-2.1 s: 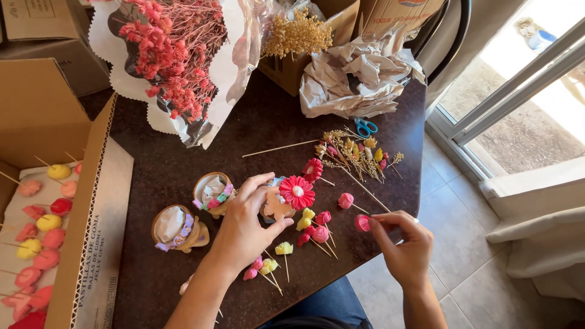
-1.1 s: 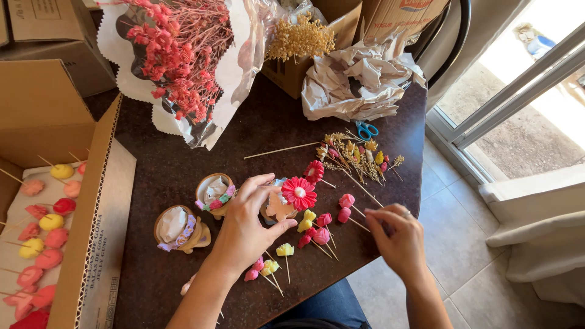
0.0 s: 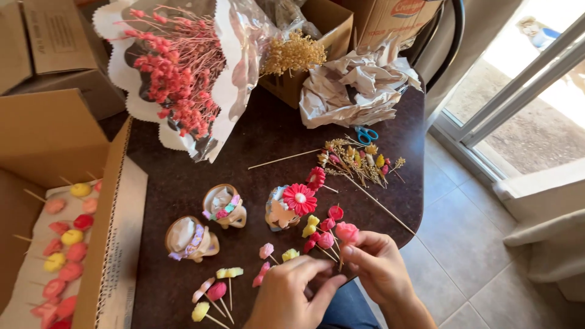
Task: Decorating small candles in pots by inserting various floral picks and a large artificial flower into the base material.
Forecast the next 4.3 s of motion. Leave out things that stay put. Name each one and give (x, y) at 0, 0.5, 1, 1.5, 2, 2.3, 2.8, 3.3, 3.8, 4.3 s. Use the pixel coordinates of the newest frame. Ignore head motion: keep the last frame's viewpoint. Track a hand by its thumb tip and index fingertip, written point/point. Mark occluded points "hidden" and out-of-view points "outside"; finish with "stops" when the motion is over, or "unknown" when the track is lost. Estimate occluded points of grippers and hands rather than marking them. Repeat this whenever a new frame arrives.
pink rose pick: (346, 232) (334, 240) (336, 240) (332, 242) (331, 242) (330, 242) (330, 242) (339, 237) (328, 241) (324, 233)
left hand: (341, 278)/(336, 269) (349, 278)/(344, 288) (348, 279)/(348, 290) (347, 281)/(342, 295) (346, 281)/(339, 294) (345, 282)/(338, 294) (344, 281)/(338, 293) (313, 265)/(309, 264) (305, 254)/(306, 256) (301, 243)/(302, 243)
right hand: (345, 251)/(347, 246) (338, 256)/(343, 270) (339, 258)/(336, 266) (338, 262)/(333, 269) (335, 260)/(332, 272) (335, 259)/(331, 270) (334, 259)/(331, 269) (325, 252)/(323, 247) (318, 255)/(339, 223) (312, 245)/(331, 232)

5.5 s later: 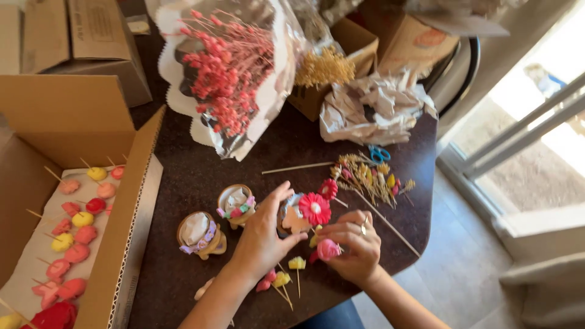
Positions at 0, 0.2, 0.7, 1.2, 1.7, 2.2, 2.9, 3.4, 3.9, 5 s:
pink rose pick: (327, 249) (318, 256) (315, 255) (310, 253) (314, 248) (319, 247) (330, 236) (332, 228) (331, 229) (335, 233)
left hand: (305, 238)/(288, 182) (302, 245)/(288, 180) (301, 244)/(292, 180) (303, 243)/(292, 179) (300, 241)/(291, 179) (303, 242)/(290, 180) (310, 241)/(288, 182) (319, 245)/(281, 175) (315, 246)/(274, 178) (316, 243)/(270, 177)
right hand: (314, 241)/(320, 238) (309, 251)/(314, 241) (307, 251)/(312, 242) (306, 246)/(309, 239) (310, 237)/(327, 251) (310, 237)/(326, 246) (319, 231)/(327, 237) (319, 226)/(338, 246) (318, 230)/(328, 242) (315, 234)/(315, 225)

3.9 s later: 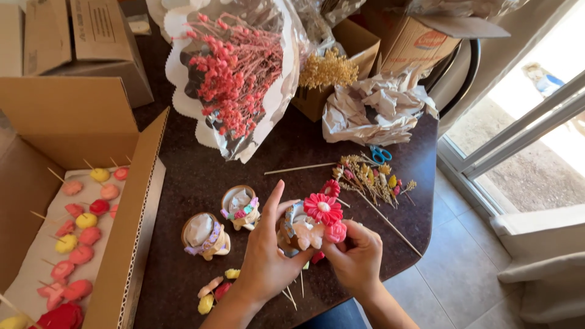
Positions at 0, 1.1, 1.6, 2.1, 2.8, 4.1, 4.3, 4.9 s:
small pot with red daisy and butterfly: (301, 228) (300, 226) (300, 228) (297, 227) (296, 215) stops
pink rose pick: (335, 232) (340, 237) (337, 234) (334, 235) (345, 224) (365, 237) (355, 225) (343, 224)
left hand: (320, 250)/(279, 183) (321, 247)/(275, 181) (320, 250)/(274, 183) (314, 244)/(270, 188) (318, 235)/(286, 180) (312, 233)/(290, 194) stops
right hand: (322, 234)/(332, 246) (320, 238)/(320, 229) (320, 231)/(325, 241) (322, 233)/(324, 248) (329, 236)/(325, 218) (347, 237)/(339, 228) (351, 227)/(343, 221) (346, 221)/(325, 213)

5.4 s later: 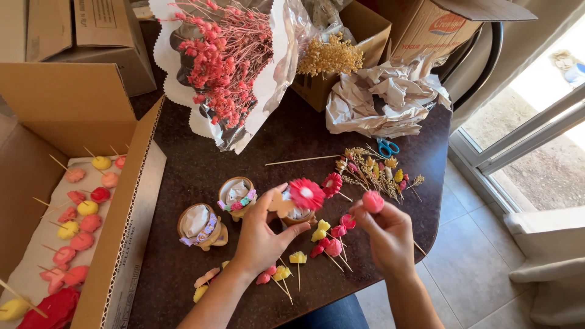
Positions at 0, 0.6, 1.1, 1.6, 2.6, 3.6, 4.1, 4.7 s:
small pot with red daisy and butterfly: (293, 207) (298, 232) (291, 231) (286, 224) (288, 223) (291, 227) stops
pink rose pick: (373, 201) (360, 250) (342, 253) (409, 206) (358, 215) stops
long wooden skewer: (419, 247) (419, 247) (419, 247) (419, 247) (384, 203) (390, 263) (381, 258) (394, 255)
left hand: (310, 225)/(290, 186) (322, 252)/(288, 204) (309, 249)/(280, 205) (308, 241)/(271, 200) (308, 240)/(273, 201) (308, 243)/(274, 204) (309, 243)/(274, 203) (311, 246)/(278, 205)
right hand: (356, 212)/(354, 205) (327, 249)/(338, 242) (315, 244)/(326, 245) (392, 219)/(399, 214) (400, 223)/(400, 224) (365, 255)/(366, 254) (350, 247)/(351, 249) (339, 243)/(339, 242)

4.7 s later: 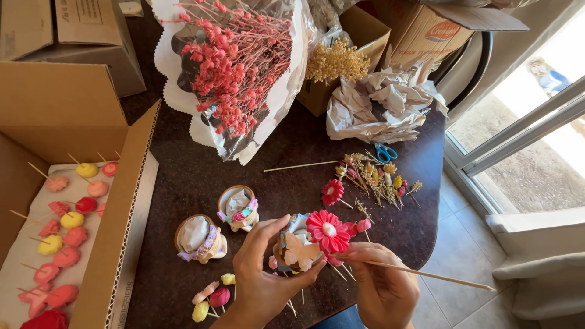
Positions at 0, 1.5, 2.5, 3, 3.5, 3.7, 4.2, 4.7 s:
small pot with red daisy and butterfly: (303, 245) (295, 234) (303, 241) (302, 242) stops
pink rose pick: (363, 225) (363, 225) (365, 278) (337, 266) (335, 263) (333, 262) stops
long wooden skewer: (411, 271) (392, 203) (381, 218) stops
left hand: (322, 260)/(288, 218) (314, 251)/(279, 211) (323, 260)/(287, 216) (316, 258)/(286, 217) (318, 257)/(285, 216) (315, 258)/(283, 216) (314, 257)/(284, 216) (320, 257)/(286, 216)
right hand: (352, 258)/(351, 256) (407, 225)/(401, 218) (341, 267)/(346, 266) (317, 260)/(323, 248) (340, 264)/(325, 253) (337, 262)/(326, 256) (331, 260)/(322, 257) (324, 275)/(338, 241)

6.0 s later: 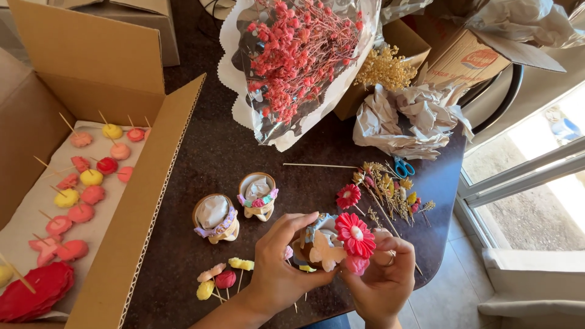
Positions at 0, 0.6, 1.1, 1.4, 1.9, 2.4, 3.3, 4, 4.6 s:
small pot with red daisy and butterfly: (323, 242) (320, 238) (323, 237) (319, 237) (315, 234) (319, 236) (325, 247) (342, 224) (331, 207)
pink rose pick: (356, 264) (349, 255) (350, 255) (350, 256) (345, 264) (345, 262) (347, 278) (327, 237) (309, 212)
left hand: (334, 265)/(318, 215) (332, 258)/(312, 211) (341, 255)/(314, 209) (339, 253)/(309, 208) (332, 252)/(307, 208) (331, 262)/(314, 209) (336, 274)/(326, 219) (334, 249)/(321, 215) (322, 225)/(323, 211)
right hand: (343, 261)/(380, 249) (340, 255)/(371, 255) (346, 267)/(365, 253) (355, 272)/(377, 248) (317, 249)/(325, 245) (404, 251)/(398, 236) (343, 245)/(341, 240) (318, 251)/(348, 211) (324, 232)/(340, 207)

